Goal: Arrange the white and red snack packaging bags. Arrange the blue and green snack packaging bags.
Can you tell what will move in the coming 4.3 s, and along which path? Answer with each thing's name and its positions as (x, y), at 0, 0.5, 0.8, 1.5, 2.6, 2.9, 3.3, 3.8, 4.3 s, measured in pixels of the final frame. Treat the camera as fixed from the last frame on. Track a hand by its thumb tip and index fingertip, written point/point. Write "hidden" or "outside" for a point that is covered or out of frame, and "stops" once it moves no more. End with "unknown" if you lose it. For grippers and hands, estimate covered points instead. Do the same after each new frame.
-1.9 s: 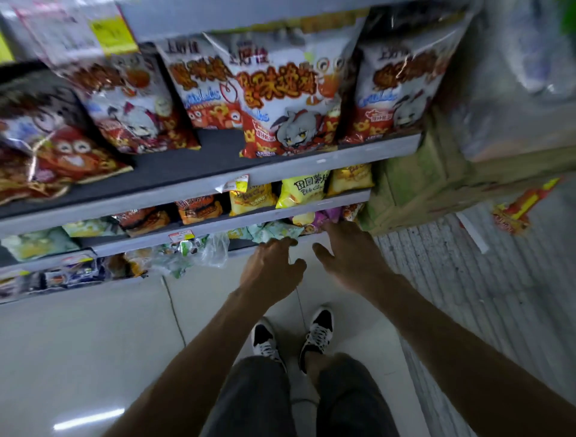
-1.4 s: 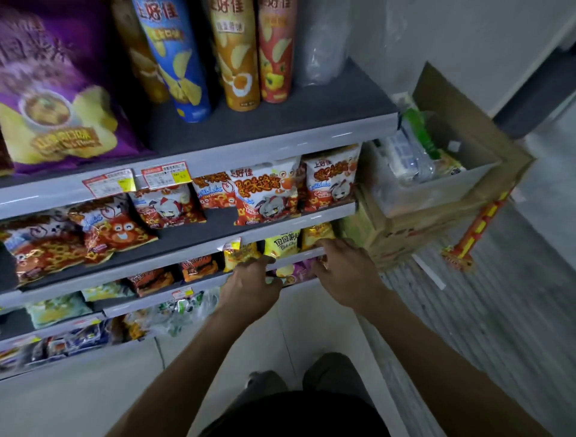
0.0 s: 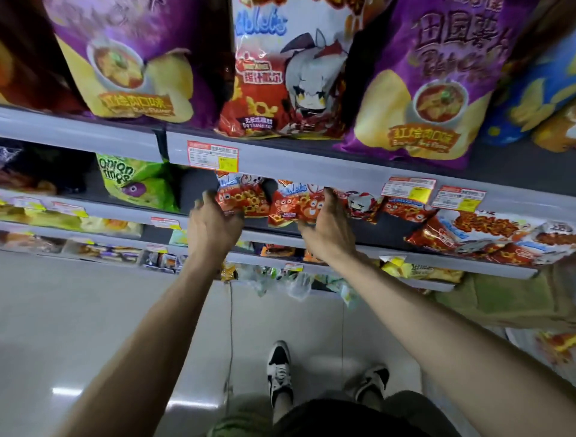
white and red snack bag: (241, 194) (241, 192) (237, 193) (242, 205) (332, 211) (327, 209) (329, 210) stops
white and red snack bag: (295, 202) (290, 203) (296, 205) (312, 212) (414, 223) (405, 221) (403, 224) (398, 225) (398, 225)
left hand: (238, 214)/(214, 200) (251, 187)/(226, 186) (249, 195)/(219, 182) (265, 223)/(229, 210) (341, 227)/(311, 202) (340, 224)/(311, 201) (336, 234)/(305, 205) (324, 259)/(317, 248) (299, 296)/(284, 280)
right hand: (297, 221)/(328, 188) (280, 199)/(324, 196) (284, 207)/(314, 203) (312, 226)/(333, 207) (397, 231)/(430, 228) (389, 224)/(420, 219) (389, 239)/(418, 232) (380, 276)/(395, 268) (327, 298)/(329, 286)

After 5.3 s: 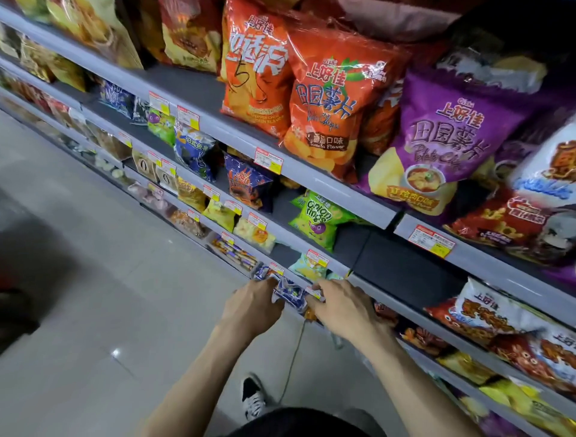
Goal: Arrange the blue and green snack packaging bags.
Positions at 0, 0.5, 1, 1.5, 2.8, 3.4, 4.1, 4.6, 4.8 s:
dark blue and orange potato chip bag: (248, 182) (248, 182) (248, 182) (248, 182) (204, 196) (208, 205) (266, 214) (306, 220) (314, 214)
green onion rings bag: (320, 218) (320, 218) (320, 218) (320, 218) (269, 189) (251, 179) (246, 176) (250, 179) (259, 184)
left hand: (280, 297)/(274, 285) (270, 262)/(264, 255) (249, 248)/(250, 235) (247, 209)/(224, 179) (213, 215)/(197, 190) (214, 228)/(200, 204) (265, 236)/(258, 210) (260, 192)/(245, 176) (268, 200)/(257, 180)
right hand: (308, 294)/(314, 288) (296, 267)/(301, 264) (283, 246)/(291, 243) (285, 246)/(305, 244) (258, 207)/(272, 203) (247, 202)/(276, 194) (249, 243)/(275, 229) (286, 241)/(312, 233) (299, 226)/(325, 223)

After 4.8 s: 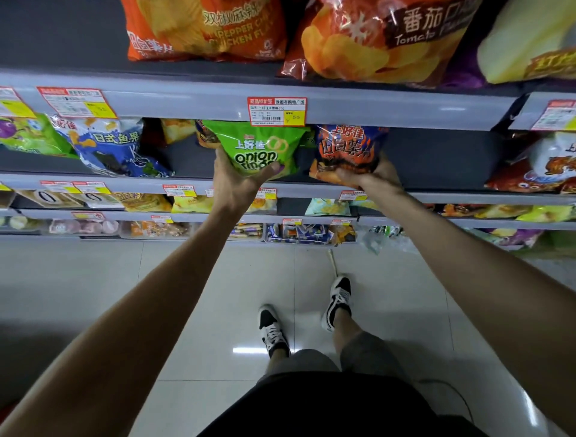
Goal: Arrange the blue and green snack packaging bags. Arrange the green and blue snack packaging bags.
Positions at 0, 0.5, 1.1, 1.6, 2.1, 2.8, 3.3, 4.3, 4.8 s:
dark blue and orange potato chip bag: (347, 151) (349, 151) (338, 152) (335, 156) stops
green onion rings bag: (253, 150) (264, 146) stops
green onion rings bag: (34, 136) (34, 136) (34, 136) (34, 136) (34, 136) (34, 136) (34, 136) (36, 136) outside
blue and white snack bag: (108, 147) (108, 147) (108, 147) (108, 147) (108, 147) (108, 147) (108, 147) (113, 147) (70, 141)
left hand: (280, 166)/(242, 145) (278, 152)/(247, 138) (254, 158)/(236, 150) (243, 213)/(236, 196) (150, 250)/(148, 240) outside (5, 217)/(16, 200) (25, 128)/(27, 144) outside
right hand: (335, 177)/(356, 154) (342, 172)/(359, 169) (341, 172)/(358, 165) (301, 228)/(307, 211) (179, 234)/(181, 213) (29, 260)/(52, 234) (93, 188)/(124, 162) (110, 169)/(123, 154) (64, 166)/(85, 154)

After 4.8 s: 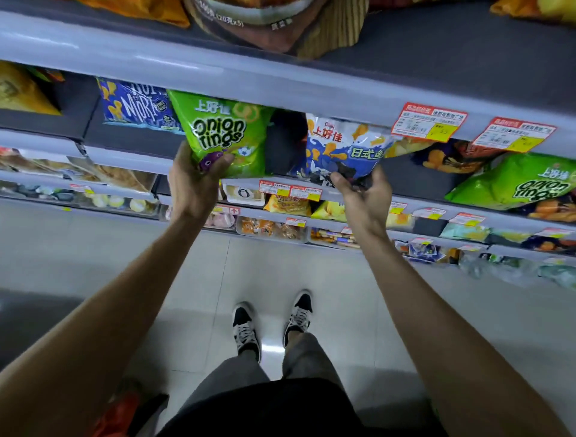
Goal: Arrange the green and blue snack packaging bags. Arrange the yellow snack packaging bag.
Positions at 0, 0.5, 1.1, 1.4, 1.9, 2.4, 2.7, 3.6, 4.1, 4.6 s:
green onion rings bag: (220, 133) (177, 178) (330, 156) (374, 153) (394, 162) (390, 159) (390, 159) hidden hidden hidden
blue and white snack bag: (344, 151) (275, 118) (268, 135) stops
left hand: (229, 158)/(213, 151) (185, 203)/(174, 195) (321, 176)/(310, 176) (356, 172)/(346, 160) (373, 184)/(359, 167) (302, 235)/(294, 208) (130, 270)/(133, 245) outside outside outside
right hand: (333, 177)/(350, 166) (267, 130)/(304, 127) (335, 196)/(355, 174) (379, 183)/(401, 158) (394, 189)/(409, 177) (321, 234)/(334, 217) (156, 263)/(182, 237) outside outside outside/(12, 96)

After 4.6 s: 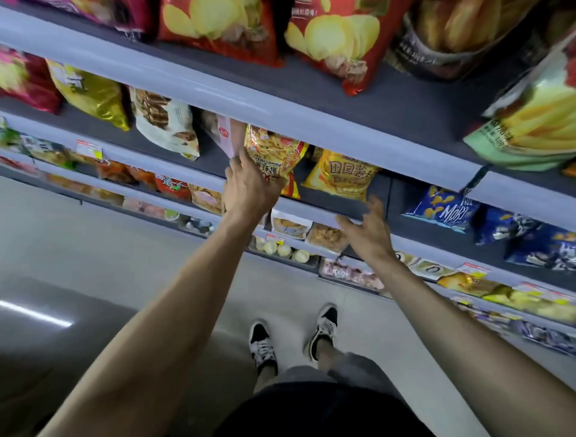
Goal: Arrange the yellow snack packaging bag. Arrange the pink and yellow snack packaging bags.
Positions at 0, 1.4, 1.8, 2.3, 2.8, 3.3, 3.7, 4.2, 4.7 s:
yellow and red prawn cracker bag: (275, 158) (208, 208) (226, 205) (334, 190) (344, 182) stops
golden yellow Oishi potato chip bag: (342, 175) (297, 165) (277, 153) (271, 163) stops
left hand: (284, 178)/(244, 153) (224, 227)/(180, 212) (238, 224)/(191, 203) (340, 208)/(298, 181) (327, 201)/(315, 164) (316, 212)/(309, 179) (296, 228)/(293, 207) (196, 236)/(190, 220) (54, 223)/(51, 209)
right hand: (336, 215)/(371, 196) (293, 189)/(314, 171) (277, 170)/(304, 159) (343, 224)/(346, 213) (345, 198)/(365, 180) (353, 209)/(359, 202) (328, 238)/(333, 221) (232, 221)/(238, 208) (93, 208)/(108, 186)

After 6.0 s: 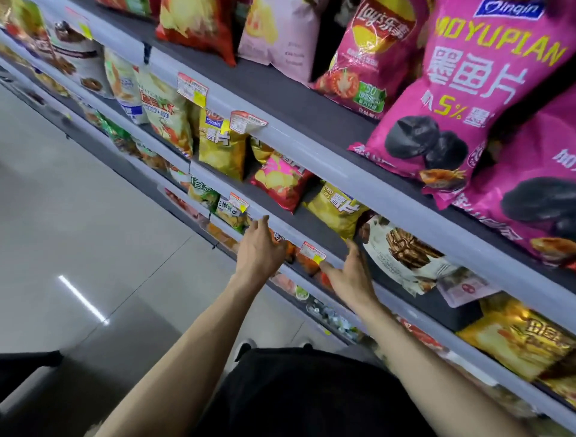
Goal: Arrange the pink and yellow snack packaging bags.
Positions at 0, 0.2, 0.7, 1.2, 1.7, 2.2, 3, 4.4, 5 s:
pink Qinqin potato chip bag: (282, 180) (282, 180) (289, 175) (291, 181) (290, 182) (281, 181) (234, 189) (334, 213) (332, 214)
yellow Qinqin potato chip bag: (337, 209) (337, 209) (334, 206) (332, 210) (333, 210) (335, 212) (292, 175) (280, 181) (280, 181)
left hand: (280, 242)/(264, 216) (286, 211)/(256, 183) (295, 191)/(260, 157) (290, 192)/(268, 165) (296, 197)/(269, 174) (281, 201)/(256, 167) (239, 215)/(208, 181) (309, 229)/(309, 206) (285, 246)/(286, 227)
right hand: (321, 262)/(346, 239) (316, 240)/(359, 229) (319, 211)/(349, 214) (324, 209)/(352, 213) (322, 213)/(345, 214) (328, 224)/(350, 218) (290, 187)/(303, 192) (337, 231)/(354, 227) (313, 256)/(327, 238)

